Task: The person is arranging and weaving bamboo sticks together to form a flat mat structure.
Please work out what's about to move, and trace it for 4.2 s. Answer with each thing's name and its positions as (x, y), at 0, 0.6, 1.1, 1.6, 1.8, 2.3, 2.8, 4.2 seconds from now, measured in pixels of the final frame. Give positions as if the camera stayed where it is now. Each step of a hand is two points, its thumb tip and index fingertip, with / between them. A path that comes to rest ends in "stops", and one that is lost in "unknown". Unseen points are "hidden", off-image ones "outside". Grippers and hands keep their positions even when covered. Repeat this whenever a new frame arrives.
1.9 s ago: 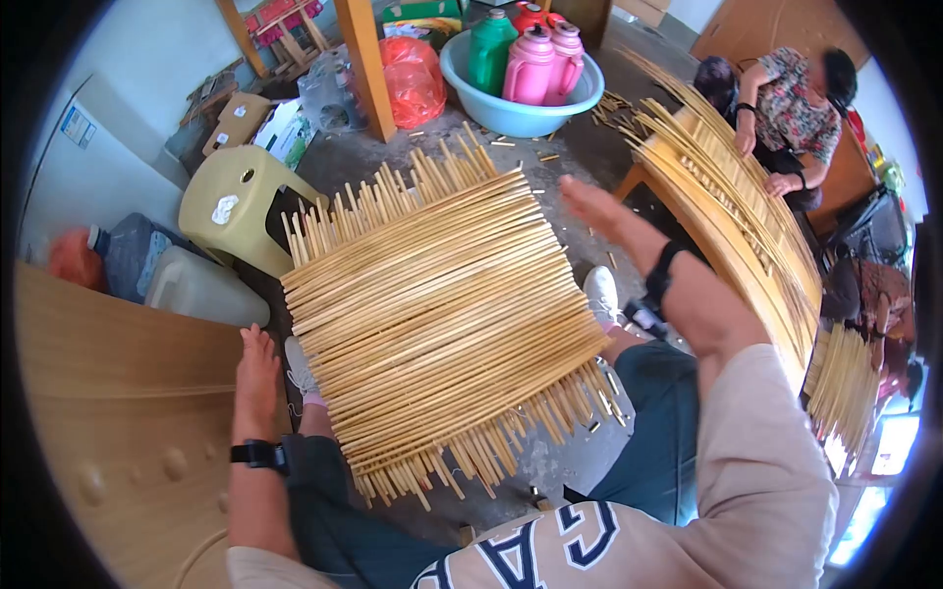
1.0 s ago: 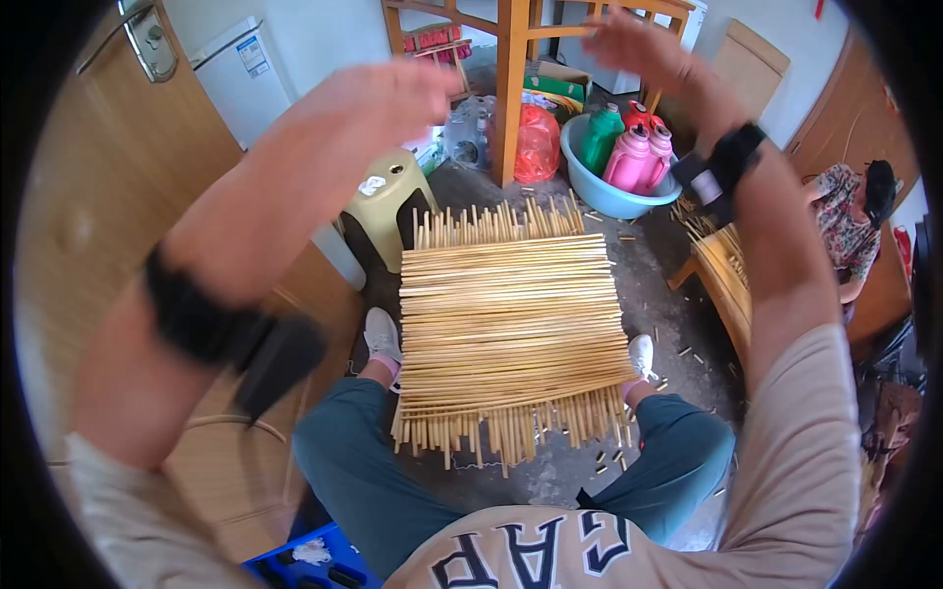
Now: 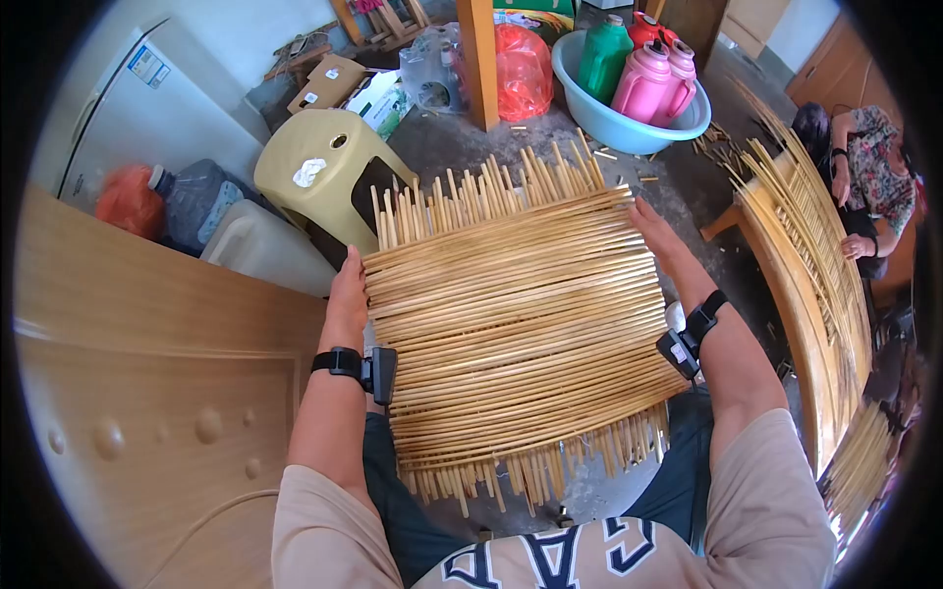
left hand: (353, 239)/(365, 248) (348, 239)/(359, 244) (344, 241)/(355, 245) (342, 240)/(356, 242) (341, 239)/(355, 241) (339, 236)/(353, 240) (344, 234)/(351, 241) (433, 471)/(433, 452)

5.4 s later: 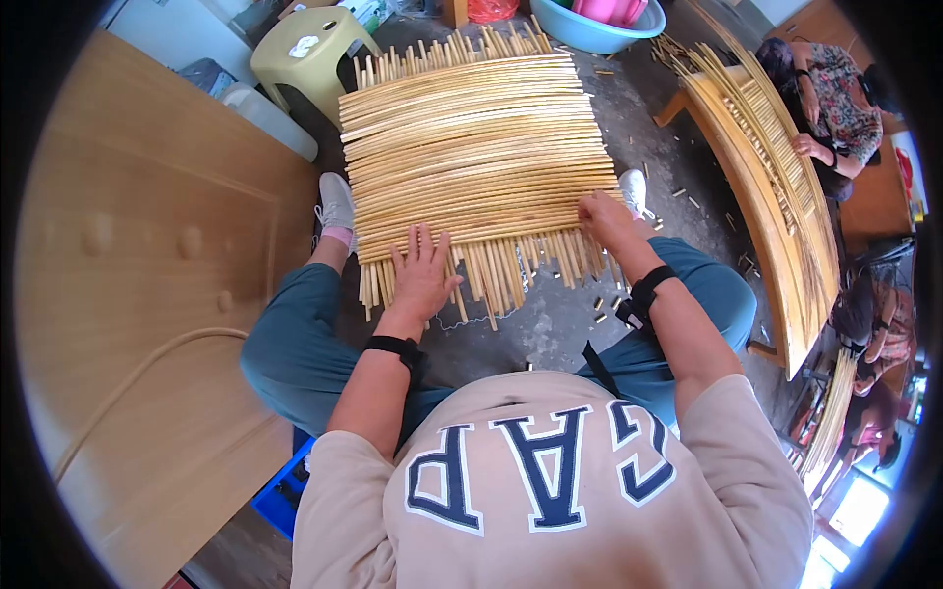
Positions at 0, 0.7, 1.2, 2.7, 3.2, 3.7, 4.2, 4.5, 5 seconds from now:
left hand: (456, 274)/(445, 228) (458, 275)/(445, 229) (451, 214)/(440, 182) unknown
right hand: (584, 218)/(583, 214) (511, 240)/(521, 193) unknown

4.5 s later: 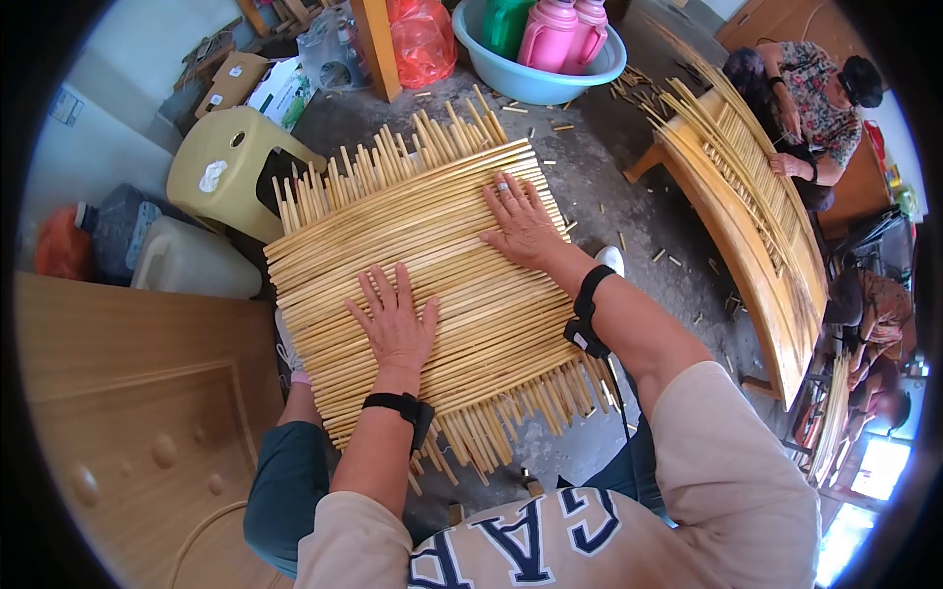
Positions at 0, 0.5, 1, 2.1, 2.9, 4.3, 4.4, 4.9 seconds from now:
mat of bamboo sticks: (433, 277) (438, 280) (432, 281) (436, 296) (435, 292) (440, 300) stops
right hand: (482, 230)/(489, 182) (481, 228)/(491, 182) (468, 291)/(467, 236) unknown

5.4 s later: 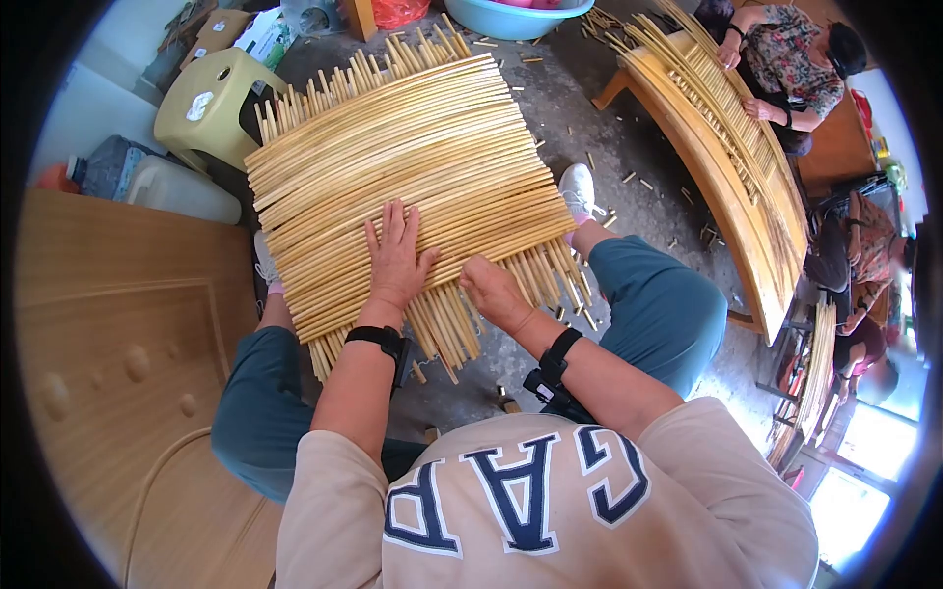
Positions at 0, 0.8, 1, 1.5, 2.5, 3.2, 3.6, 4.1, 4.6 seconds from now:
left hand: (436, 247)/(412, 202) (441, 231)/(430, 205) (439, 234)/(429, 205) (438, 232)/(430, 200) (439, 241)/(445, 220) (439, 251)/(449, 234) (440, 251)/(450, 229) (443, 269)/(448, 243) (430, 279)/(439, 256)

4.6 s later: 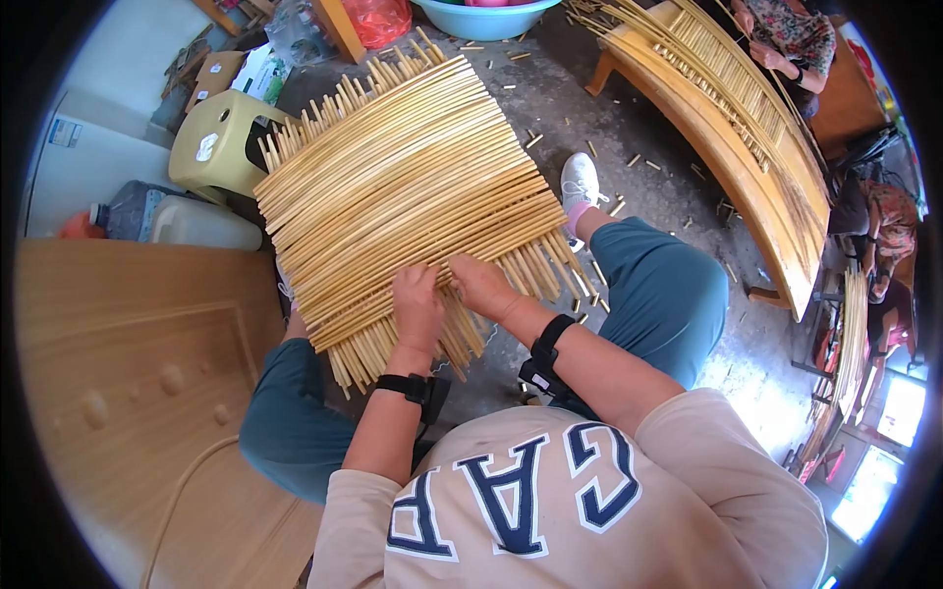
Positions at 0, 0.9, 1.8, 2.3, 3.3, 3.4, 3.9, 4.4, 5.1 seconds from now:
left hand: (427, 282)/(432, 260) (449, 262)/(462, 245) (477, 240)/(492, 229) (481, 253)/(490, 249) (444, 280)/(442, 276) (443, 280)/(441, 276) (446, 274)/(433, 244) (444, 278)/(428, 244) (414, 312)/(398, 287)

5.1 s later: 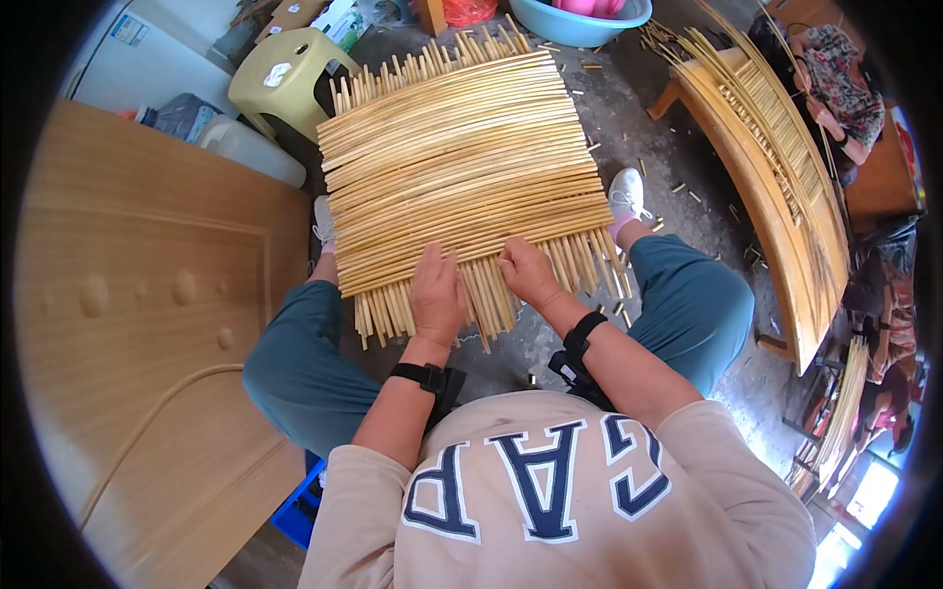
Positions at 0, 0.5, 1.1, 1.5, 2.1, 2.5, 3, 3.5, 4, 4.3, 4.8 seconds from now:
mat of bamboo sticks: (460, 161) (458, 160) (462, 160) (469, 157) (475, 160) (479, 161) (474, 160) stops
left hand: (459, 273)/(450, 244) (431, 275)/(420, 249) (487, 218)/(471, 181) (491, 216)/(474, 179) (540, 230)/(544, 220) (549, 224)/(562, 215) (503, 231)/(493, 196) (501, 232)/(493, 196) (519, 228)/(512, 190) (545, 230)/(543, 189) (543, 235)/(540, 190)
right hand: (501, 256)/(507, 255) (500, 255)/(507, 254) (502, 257)/(508, 253) (502, 257)/(510, 254) (507, 265)/(502, 255) (502, 268)/(498, 263) (504, 262)/(511, 259) (563, 266)/(571, 268) (571, 235)/(566, 237) (563, 229)/(561, 237) (556, 228)/(557, 238)

